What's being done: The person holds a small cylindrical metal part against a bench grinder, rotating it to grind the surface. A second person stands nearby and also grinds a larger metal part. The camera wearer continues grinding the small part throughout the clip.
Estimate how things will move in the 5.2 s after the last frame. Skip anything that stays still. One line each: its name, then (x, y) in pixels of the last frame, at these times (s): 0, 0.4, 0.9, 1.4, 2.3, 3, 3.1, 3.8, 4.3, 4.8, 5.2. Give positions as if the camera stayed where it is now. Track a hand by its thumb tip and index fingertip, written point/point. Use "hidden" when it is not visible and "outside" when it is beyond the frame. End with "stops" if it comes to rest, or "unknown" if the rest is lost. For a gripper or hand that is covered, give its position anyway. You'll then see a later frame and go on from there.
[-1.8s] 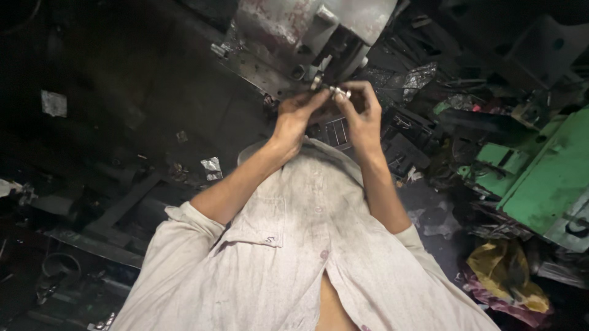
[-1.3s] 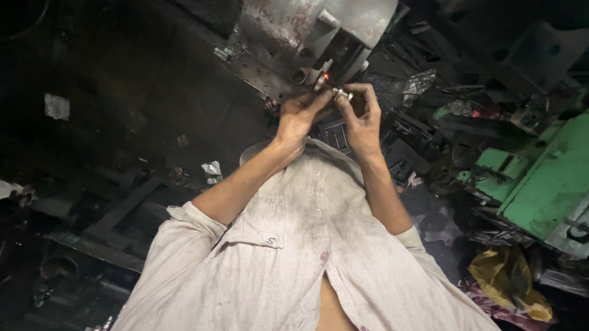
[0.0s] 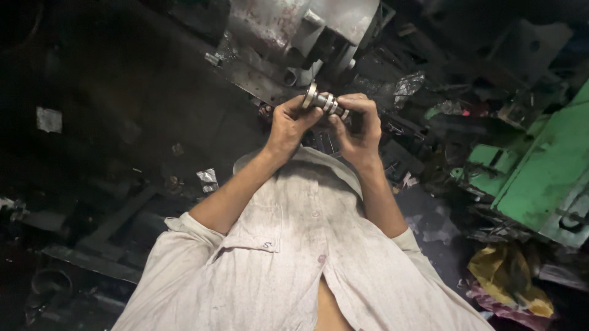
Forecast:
small steel camshaft with bearings: (327, 103) (327, 87) (325, 89) (330, 94) (329, 96) (328, 93) (328, 93) (327, 96) (328, 93) (326, 93) (330, 95)
left hand: (320, 110)/(323, 96) (318, 89)/(324, 90) (318, 93)/(323, 92) (323, 103)/(330, 97) (322, 103)/(328, 98) (319, 98)/(325, 98) (321, 96)/(326, 96) (321, 102)/(325, 99) (321, 97)/(327, 99) (319, 97)/(324, 96) (325, 103)/(330, 93)
right hand: (331, 116)/(344, 103) (332, 90)/(335, 83) (329, 96)/(334, 87) (336, 103)/(344, 92) (333, 106)/(342, 94) (334, 101)/(338, 94) (334, 100)/(336, 95) (331, 105)/(340, 96) (335, 99)/(338, 94) (331, 101)/(335, 93) (335, 108)/(347, 97)

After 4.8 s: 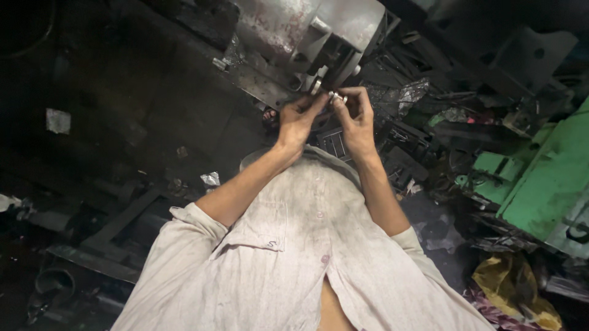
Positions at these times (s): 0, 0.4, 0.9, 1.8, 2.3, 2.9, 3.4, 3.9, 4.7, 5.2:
small steel camshaft with bearings: (330, 94) (334, 96) (328, 93) (328, 97) (328, 102) (328, 97) (328, 101) (331, 103) (334, 108) (331, 102)
left hand: (323, 98)/(328, 98) (329, 103)/(334, 94) (322, 94)/(327, 94) (321, 102)/(328, 103) (321, 109)/(325, 107) (319, 101)/(325, 99) (319, 106)/(325, 103) (325, 109)/(331, 106) (327, 116)/(332, 107) (323, 105)/(329, 105)
right hand: (335, 102)/(339, 94) (339, 109)/(350, 97) (332, 99)/(339, 94) (334, 103)/(339, 99) (331, 112)/(339, 103) (333, 102)/(338, 98) (330, 111)/(338, 103) (334, 114)/(345, 106) (334, 119)/(348, 111) (335, 107)/(342, 103)

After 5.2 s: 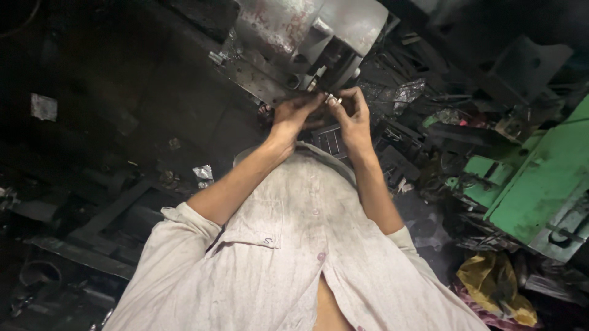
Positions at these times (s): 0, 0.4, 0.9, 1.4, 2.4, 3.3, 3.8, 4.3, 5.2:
small steel camshaft with bearings: (326, 95) (325, 93) (328, 102) (326, 91) (328, 87) (337, 129) (339, 155) (335, 148) (336, 132)
left hand: (318, 98)/(324, 98) (317, 96)/(324, 96) (323, 110)/(329, 98) (319, 94)/(324, 93) (321, 89)/(325, 90) (333, 144)/(335, 125) (335, 171)/(327, 151) (333, 163)/(326, 145) (333, 150)/(328, 133)
right hand: (331, 101)/(337, 96) (328, 103)/(337, 97) (332, 119)/(346, 113) (331, 99)/(338, 94) (332, 95)/(338, 90) (340, 146)/(363, 138) (344, 171)/(370, 150) (337, 174)/(364, 144) (340, 142)/(361, 126)

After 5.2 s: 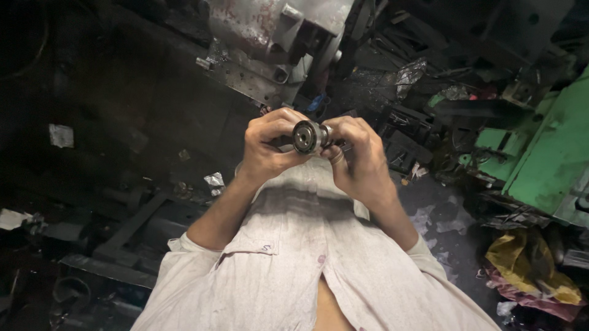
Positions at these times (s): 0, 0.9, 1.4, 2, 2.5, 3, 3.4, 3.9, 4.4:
small steel camshaft with bearings: (316, 136) (309, 90) (314, 83) (314, 80) (314, 85) (314, 91) (314, 82) (316, 96) (312, 90)
left hand: (316, 154)/(307, 138) (302, 99)/(310, 95) (306, 87)/(312, 88) (308, 85)/(312, 84) (307, 91)/(314, 91) (310, 101)/(316, 96) (307, 87)/(312, 88) (312, 106)/(316, 96) (304, 94)/(310, 93)
right hand: (323, 145)/(337, 128) (313, 102)/(321, 93) (318, 88)/(323, 86) (320, 86)/(321, 83) (318, 95)/(324, 85) (321, 101)/(328, 90) (319, 87)/(325, 85) (318, 109)/(332, 95) (316, 95)/(319, 91)

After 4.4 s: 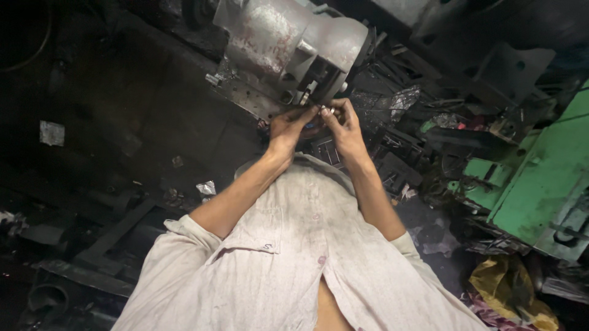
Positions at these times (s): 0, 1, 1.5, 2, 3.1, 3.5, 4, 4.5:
small steel camshaft with bearings: (319, 106) (320, 117) (315, 113) (318, 111) (324, 132) (323, 106) (320, 101) (324, 108)
left hand: (313, 109)/(318, 109) (316, 124)/(317, 117) (309, 116)/(313, 116) (311, 116)/(315, 116) (320, 140)/(324, 125) (317, 114)/(321, 112) (314, 105)/(319, 105) (318, 115)/(322, 109)
right hand: (323, 111)/(326, 107) (324, 127)/(330, 119) (318, 118)/(324, 115) (320, 119)/(325, 115) (327, 146)/(343, 134) (326, 115)/(330, 107) (325, 108)/(327, 103) (326, 119)/(336, 107)

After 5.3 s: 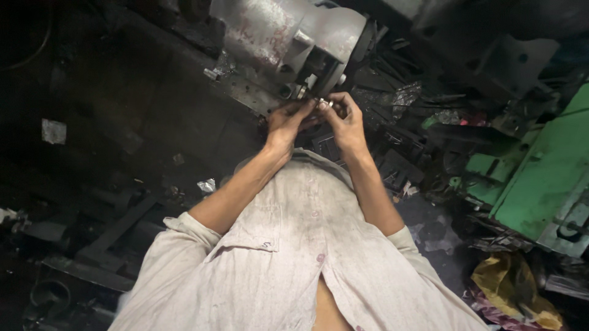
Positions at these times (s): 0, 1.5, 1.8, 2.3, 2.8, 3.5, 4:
left hand: (310, 102)/(316, 104) (313, 104)/(319, 104) (320, 111)/(323, 102) (313, 99)/(318, 99) (318, 107)/(321, 101) (313, 101)/(317, 101) (318, 113)/(322, 102)
right hand: (322, 106)/(325, 101) (323, 107)/(328, 99) (331, 117)/(342, 105) (324, 98)/(327, 94) (326, 111)/(336, 100) (323, 101)/(325, 96) (327, 121)/(338, 107)

